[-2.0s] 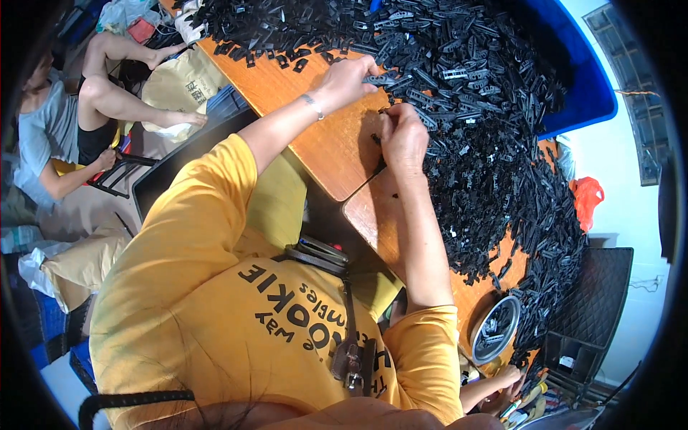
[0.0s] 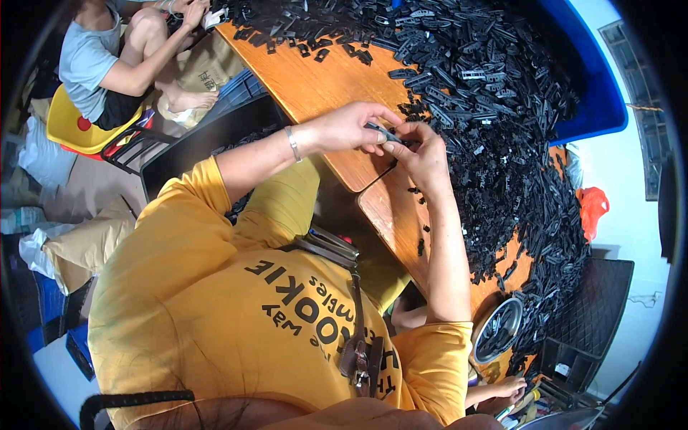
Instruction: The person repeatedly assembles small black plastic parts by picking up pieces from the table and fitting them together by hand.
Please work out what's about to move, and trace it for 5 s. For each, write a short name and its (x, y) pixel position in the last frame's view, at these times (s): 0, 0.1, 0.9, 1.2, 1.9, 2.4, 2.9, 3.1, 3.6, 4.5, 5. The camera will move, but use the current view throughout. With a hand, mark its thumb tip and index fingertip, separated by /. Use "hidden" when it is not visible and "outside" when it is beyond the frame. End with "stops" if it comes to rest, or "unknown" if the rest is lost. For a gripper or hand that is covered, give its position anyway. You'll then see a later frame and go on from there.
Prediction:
long black plastic clip: hidden hidden hidden hidden (373, 65) (392, 93) (400, 96) (389, 93) (383, 115) (364, 138) hidden
small black plastic insert: hidden hidden hidden hidden (366, 116) (407, 100) (405, 109) (404, 108) hidden hidden hidden
left hand: (386, 138)/(401, 126) (374, 143)/(394, 123) (365, 41)/(367, 38) (382, 39)/(385, 38) (373, 60)/(378, 60) (393, 98)/(403, 81) (401, 103)/(410, 84) (389, 83)/(401, 75) (398, 94)/(402, 107) (363, 145)/(374, 135) (269, 133)/(279, 127)
right hand: (387, 143)/(396, 139) (372, 143)/(385, 139) (364, 66)/(368, 61) (367, 85)/(372, 79) (365, 117)/(373, 112) (406, 107)/(413, 110) (408, 112)/(414, 115) (404, 118)/(411, 120) (401, 127)/(402, 121) (368, 150)/(380, 144) (353, 147)/(363, 141)

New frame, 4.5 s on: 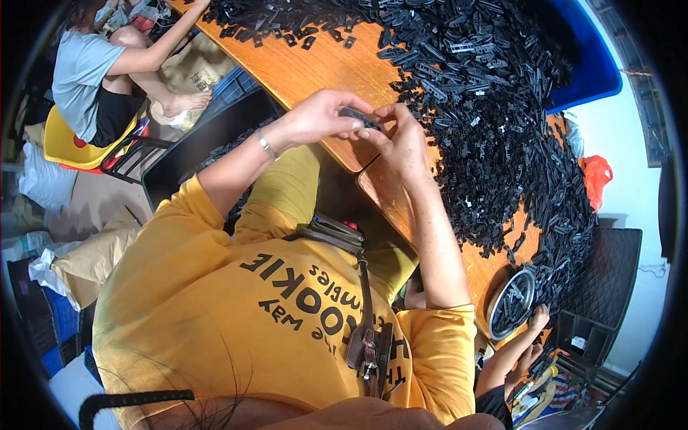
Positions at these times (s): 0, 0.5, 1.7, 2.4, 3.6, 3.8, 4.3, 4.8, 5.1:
long black plastic clip: hidden hidden (392, 73) (401, 93) (366, 108) (328, 104) hidden hidden hidden
long black plastic clip: hidden hidden hidden hidden hidden hidden (401, 60) (407, 53) (408, 77)
small black plastic insert: hidden hidden hidden hidden hidden hidden (397, 104) (400, 107) (416, 89)
left hand: (359, 124)/(369, 115) (264, 123)/(274, 116) (397, 83)/(402, 71) (394, 87)/(407, 86) (376, 122)/(383, 107) (335, 113)/(341, 106) (375, 65)/(372, 55) (402, 60)/(399, 49) (404, 75)/(410, 69)
right hand: (364, 130)/(376, 123) (349, 129)/(359, 122) (407, 86)/(417, 88) (413, 95)/(420, 93) (356, 131)/(377, 133) (319, 131)/(340, 133) (402, 111)/(406, 111) (402, 114)/(409, 114) (418, 96)/(424, 97)

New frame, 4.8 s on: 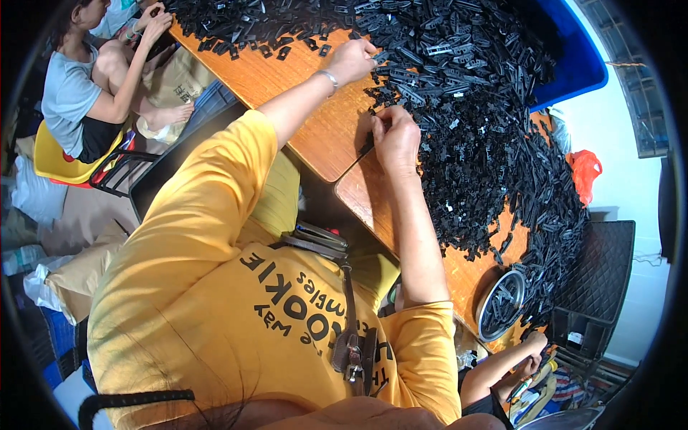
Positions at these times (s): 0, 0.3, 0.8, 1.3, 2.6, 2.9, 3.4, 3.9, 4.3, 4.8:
long black plastic clip: (381, 57) (378, 83) (380, 92) (372, 100) hidden hidden hidden hidden hidden hidden
long black plastic clip: (354, 41) (354, 41) (354, 41) (354, 41) (354, 41) (359, 49) (367, 63) (370, 95) (372, 92) (374, 97)
small black plastic insert: (373, 113) (387, 94) hidden hidden hidden hidden hidden hidden hidden hidden
small black plastic insert: hidden hidden hidden hidden (370, 95) (364, 96) (377, 97) (381, 103) (379, 105) hidden
left hand: (376, 65)/(372, 53) (374, 81)/(381, 74) (377, 98)/(385, 76) (369, 86)/(384, 89) (305, 77)/(311, 71) (351, 43)/(361, 40) (362, 63)/(366, 62) (372, 107)/(387, 66) (372, 103)/(380, 70) (370, 103)/(377, 86)
right hand: (376, 121)/(383, 120) (388, 101)/(395, 102) (386, 102)/(394, 102) (387, 114)/(390, 108) (375, 97)/(375, 95) (375, 93)/(373, 92) (367, 102)/(377, 101) (382, 106)/(390, 105) stops

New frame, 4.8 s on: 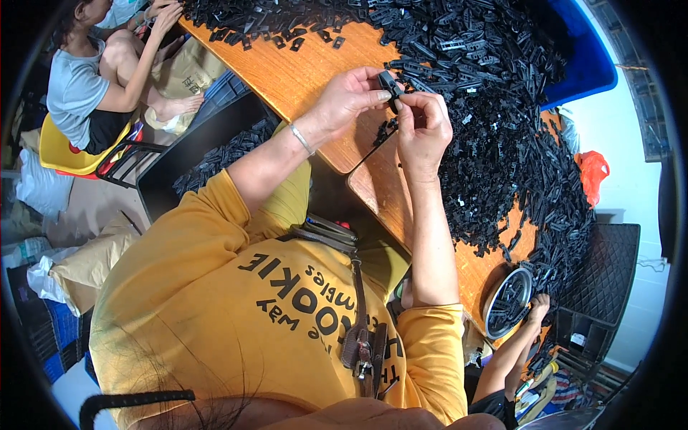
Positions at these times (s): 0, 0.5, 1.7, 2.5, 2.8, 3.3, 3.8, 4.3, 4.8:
long black plastic clip: (390, 89) (355, 96) hidden hidden hidden hidden hidden hidden hidden
long black plastic clip: hidden hidden hidden hidden hidden hidden (424, 67) (410, 86) (417, 97)
small black plastic insert: hidden hidden hidden (400, 88) (425, 108) (427, 111) (430, 116) (434, 122) (421, 111)
left hand: (386, 94)/(392, 78) (357, 109)/(363, 87) (397, 64)/(400, 54) (394, 84)/(402, 82) (386, 77)/(393, 72) (404, 81)/(409, 82) (408, 74)/(413, 61) (410, 89)/(420, 72) (415, 109)/(427, 86)
right hand: (400, 102)/(407, 100) (348, 116)/(360, 110) (385, 97)/(385, 94) (400, 90)/(406, 90) (424, 112)/(428, 113) (428, 268)/(435, 239) (430, 323)/(443, 289) (432, 129)/(445, 129) (417, 115)/(430, 115)

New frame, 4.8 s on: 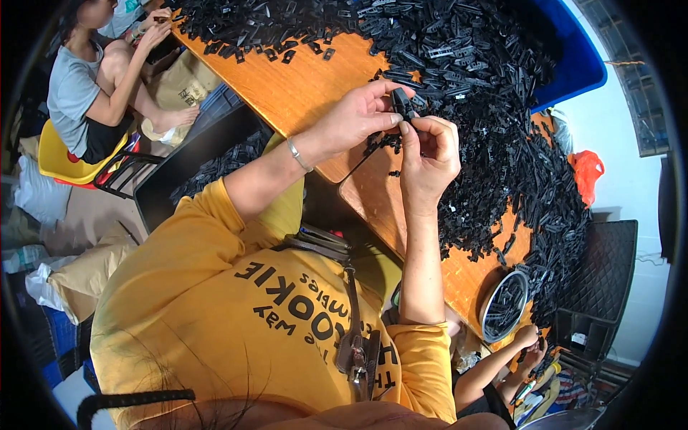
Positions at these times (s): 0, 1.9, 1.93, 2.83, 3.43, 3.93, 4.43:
long black plastic clip: hidden hidden hidden (419, 94) (417, 96) (408, 105) (315, 114)
left hand: (402, 117)/(413, 95) (317, 104)/(318, 96) (334, 99)/(334, 92) (411, 96)/(405, 90) (412, 99)/(418, 92) (407, 113)/(417, 94) (315, 127)/(327, 116)
right hand: (404, 123)/(416, 123) (386, 118)/(382, 113) (387, 119)/(383, 115) (407, 128)/(416, 128) (418, 118)/(426, 121) (412, 120)/(419, 121) (304, 142)/(326, 143)

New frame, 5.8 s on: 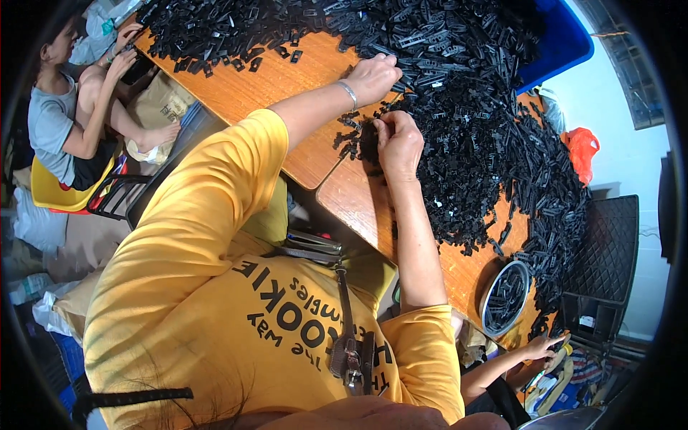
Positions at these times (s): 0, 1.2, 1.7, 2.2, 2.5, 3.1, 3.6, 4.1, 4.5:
long black plastic clip: (400, 83) (381, 89) (368, 107) (349, 117) (298, 132) hidden hidden hidden hidden
long black plastic clip: hidden hidden hidden hidden hidden hidden (385, 77) (375, 100) (367, 94)
small black plastic insert: hidden hidden hidden hidden hidden hidden (365, 117) (383, 102) (380, 98)
left hand: (389, 82)/(389, 77) (378, 92)/(389, 84) (374, 85)/(383, 96) (358, 124)/(366, 118) (295, 138)/(306, 126) (349, 71)/(347, 63) (378, 75)/(380, 66) (370, 92)/(379, 93) (362, 92)/(374, 91)
right hand: (378, 122)/(387, 121) (389, 113)/(396, 114) (389, 115)/(387, 114) (362, 134)/(369, 123) (303, 147)/(313, 139) (354, 102)/(362, 102) (366, 123)/(381, 121) (383, 106)/(390, 108) (381, 106)/(387, 107)

